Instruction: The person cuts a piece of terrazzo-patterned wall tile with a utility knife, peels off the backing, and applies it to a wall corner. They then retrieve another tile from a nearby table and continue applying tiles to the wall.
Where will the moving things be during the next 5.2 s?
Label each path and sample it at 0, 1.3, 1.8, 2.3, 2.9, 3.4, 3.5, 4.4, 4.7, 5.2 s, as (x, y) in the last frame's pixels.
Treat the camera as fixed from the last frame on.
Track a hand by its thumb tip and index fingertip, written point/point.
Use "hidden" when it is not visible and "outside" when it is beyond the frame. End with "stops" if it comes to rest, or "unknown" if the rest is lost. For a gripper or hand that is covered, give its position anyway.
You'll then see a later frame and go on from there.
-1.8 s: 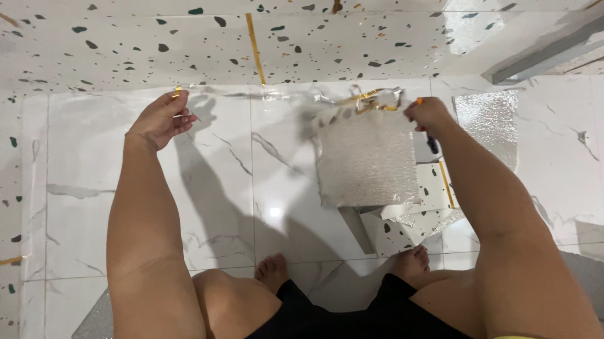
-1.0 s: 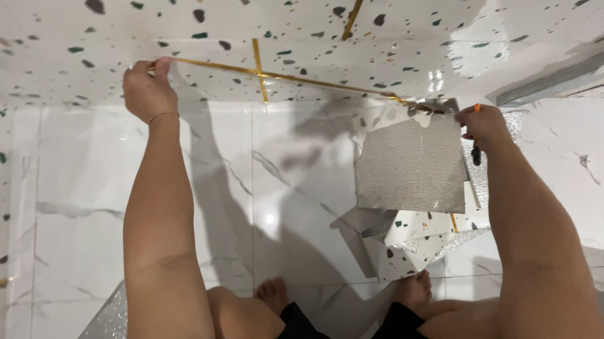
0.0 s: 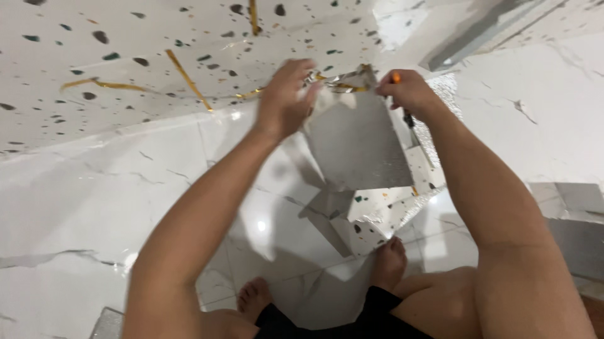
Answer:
foil-backed terrazzo tile sheet: (359, 135) (367, 156) (370, 154) (368, 157) (358, 137) (364, 140) (366, 140) (374, 126) (387, 114) (388, 116)
long gold trim strip: (222, 98) (240, 95) (233, 88) (231, 88) (245, 83) (250, 86) (250, 85) (267, 86) (262, 84) (269, 78)
orange utility knife: (403, 102) (405, 118) (414, 103) (405, 100) (413, 110) (414, 110) (415, 109) (438, 111) (454, 102) (455, 105)
left hand: (311, 87)/(307, 71) (363, 91)/(358, 90) (371, 90)/(363, 88) (369, 95)/(362, 92) (373, 98)/(374, 83) (374, 103)/(371, 98) (374, 103)/(369, 98) (371, 95)/(376, 73) (353, 92)/(360, 77) (355, 88)/(358, 84)
right hand: (380, 90)/(382, 91) (383, 112)/(386, 112) (387, 98)/(388, 90) (382, 91)/(384, 92) (395, 88)/(394, 93) (398, 88)/(400, 93) (398, 88)/(400, 93) (425, 88)/(428, 90) (443, 77)/(446, 80) (442, 82)/(446, 86)

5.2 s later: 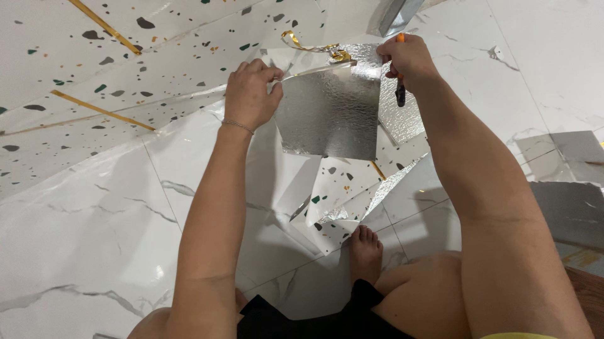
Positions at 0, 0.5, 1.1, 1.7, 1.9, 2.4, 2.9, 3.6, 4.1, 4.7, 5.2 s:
foil-backed terrazzo tile sheet: (326, 104) (326, 102) (358, 101) (343, 102) (360, 109) (373, 106) (357, 105) (387, 121) (394, 114) (365, 129) (365, 129)
long gold trim strip: (175, 99) (179, 97) (206, 94) (209, 89) (216, 94) (199, 112) (178, 120) (162, 106) (149, 124) (111, 183) (99, 177)
orange utility knife: (400, 73) (399, 71) (406, 68) (404, 73) (417, 76) (435, 79) (424, 73) (460, 91) (468, 95) (477, 69) (281, 108)
left hand: (276, 85)/(279, 80) (278, 87)/(280, 72) (349, 75)/(337, 70) (330, 64)/(328, 55) (316, 60)/(317, 55) (288, 48)/(286, 51) (246, 70)/(243, 75) (160, 107)/(158, 109) (135, 123)/(135, 124) (152, 133)/(152, 135) (145, 143)/(150, 146)
right hand: (381, 51)/(386, 55) (380, 50)/(385, 54) (386, 44)/(391, 51) (382, 54)/(383, 56) (397, 59)/(398, 59) (420, 55)/(422, 56) (403, 50)/(409, 51) (443, 68)/(452, 70) (457, 73)/(462, 76) (466, 70)/(476, 70) (270, 96)/(266, 89)

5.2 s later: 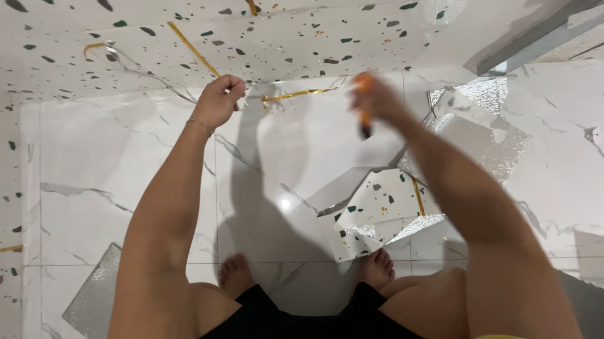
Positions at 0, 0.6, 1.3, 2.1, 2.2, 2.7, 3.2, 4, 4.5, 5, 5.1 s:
long gold trim strip: (193, 102) (172, 114) (145, 86) (192, 107) (199, 112) (245, 96) (263, 73) (276, 83) (260, 85) (257, 92) (256, 95)
orange utility knife: (364, 105) (293, 121) (273, 86) (392, 49) (420, 50) (505, 65) (445, 66) (442, 47) (416, 62) (411, 62) (408, 65)
left hand: (242, 88)/(243, 92) (212, 58)/(235, 70) (120, 40)/(181, 46) (210, 64)/(219, 67) (237, 70)/(240, 76) (323, 75)/(320, 86) (388, 86)/(392, 59) (392, 104)/(411, 81) (370, 67)/(380, 16) (365, 62)/(370, 8) (366, 63)/(372, 9)
right hand: (360, 91)/(358, 83) (286, 116)/(283, 108) (260, 98)/(258, 93) (372, 52)/(373, 55) (401, 53)/(401, 56) (495, 66)/(493, 73) (435, 81)/(438, 81) (426, 48)/(429, 47) (421, 85)/(405, 59) (420, 68)/(409, 65) (417, 69)/(415, 72)

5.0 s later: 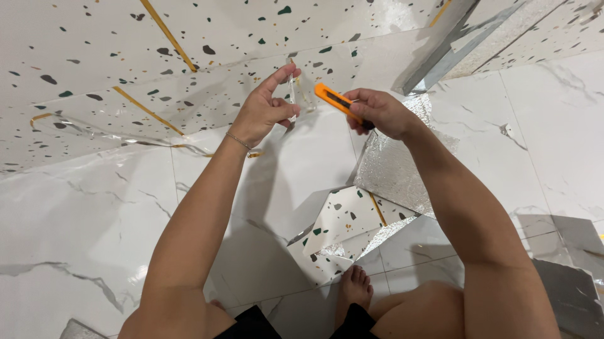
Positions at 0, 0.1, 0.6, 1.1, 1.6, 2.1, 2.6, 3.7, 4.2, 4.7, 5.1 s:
long gold trim strip: (203, 153) (203, 156) (201, 147) (202, 158) (202, 151) (201, 156) (199, 154) (186, 156) (175, 148) (158, 152) (132, 153)
orange utility knife: (342, 104) (339, 106) (336, 112) (333, 113) (347, 98) (331, 116) (333, 111) (342, 113) (319, 148) (329, 138) (308, 145)
short curled gold trim offcut: hidden hidden hidden hidden hidden hidden hidden (333, 147) (333, 154) (333, 161) (331, 165)
left hand: (298, 112)/(294, 66) (299, 112)/(296, 66) (309, 125)/(315, 79) (311, 131)/(320, 91) (296, 132)/(302, 99) (304, 134)/(311, 95) (304, 144)/(310, 112) (299, 136)/(297, 113) (289, 133)/(284, 128) (269, 131)/(262, 137) (227, 134)/(221, 129)
right hand: (350, 108)/(341, 105) (347, 109)/(347, 110) (335, 109)/(345, 121) (335, 122)/(343, 133) (350, 109)/(341, 113) (336, 124)/(340, 128) (342, 116)/(342, 119) (336, 133)/(336, 134) (323, 163)/(330, 156) (329, 154)/(338, 138) (322, 149)/(316, 142)

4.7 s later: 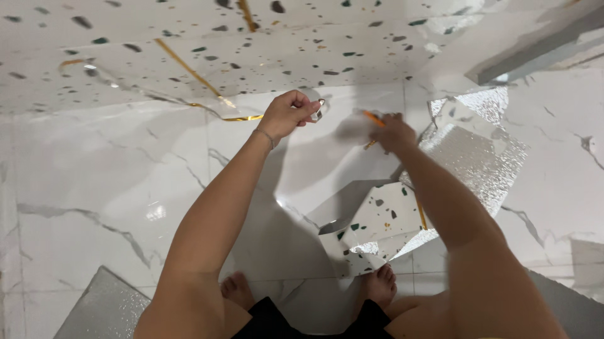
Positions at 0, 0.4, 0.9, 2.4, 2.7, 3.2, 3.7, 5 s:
foil-backed terrazzo tile sheet: (467, 168) (467, 168) (467, 168) (444, 161) (453, 162) (542, 197) (518, 181) outside
long gold trim strip: (193, 105) (169, 100) (174, 100) (312, 78) (309, 79) (312, 75) (265, 83) (265, 83)
orange utility knife: (376, 120) (350, 125) (307, 163) stops
silver foil-backed tile offcut: (479, 104) (479, 104) (479, 104) (479, 104) (479, 104) (582, 126) (496, 125) (533, 68)
left hand: (318, 103)/(308, 108) (271, 99)/(265, 92) (265, 90)/(265, 88) (484, 91)/(496, 87) (485, 80)/(491, 81) (475, 87)/(482, 83) (479, 103)/(477, 85) (460, 87)/(459, 88)
right hand: (371, 137)/(384, 121) (364, 131)/(358, 121) (322, 171)/(315, 152) (505, 169)/(513, 173) (526, 154)/(526, 156) outside (583, 184)/(587, 174) outside

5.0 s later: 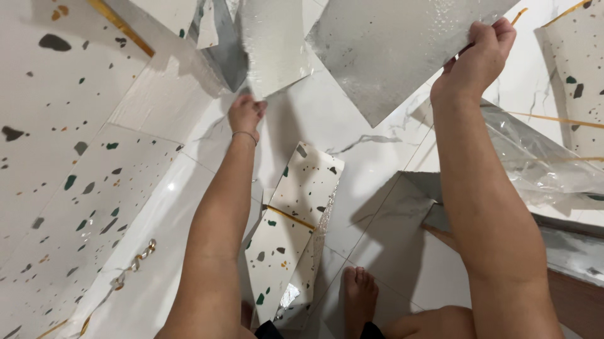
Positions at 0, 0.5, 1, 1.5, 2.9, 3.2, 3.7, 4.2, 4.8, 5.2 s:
foil-backed terrazzo tile sheet: (396, 42) (412, 51) (343, 98) (249, 146) (208, 158) (217, 153) (228, 146) (258, 142) (267, 139) (263, 148)
silver foil-backed tile offcut: (276, 42) (381, 156) stops
left hand: (255, 97)/(258, 95) (287, 112)/(276, 91) (318, 221)/(323, 159) (141, 115)/(228, 110) (157, 177)/(176, 157) (151, 175)/(175, 152) (176, 163)/(192, 148) (194, 161)/(189, 143) (233, 153)/(220, 135) (225, 172)/(213, 163)
right hand: (479, 29)/(488, 19) (498, 42)/(514, 26) (397, 87)/(410, 71) (273, 207)/(264, 205) (293, 144)/(298, 124) (293, 140)/(294, 132) (307, 140)/(307, 138) (335, 131)/(334, 129) (313, 131)/(314, 133) (346, 100)/(349, 85)

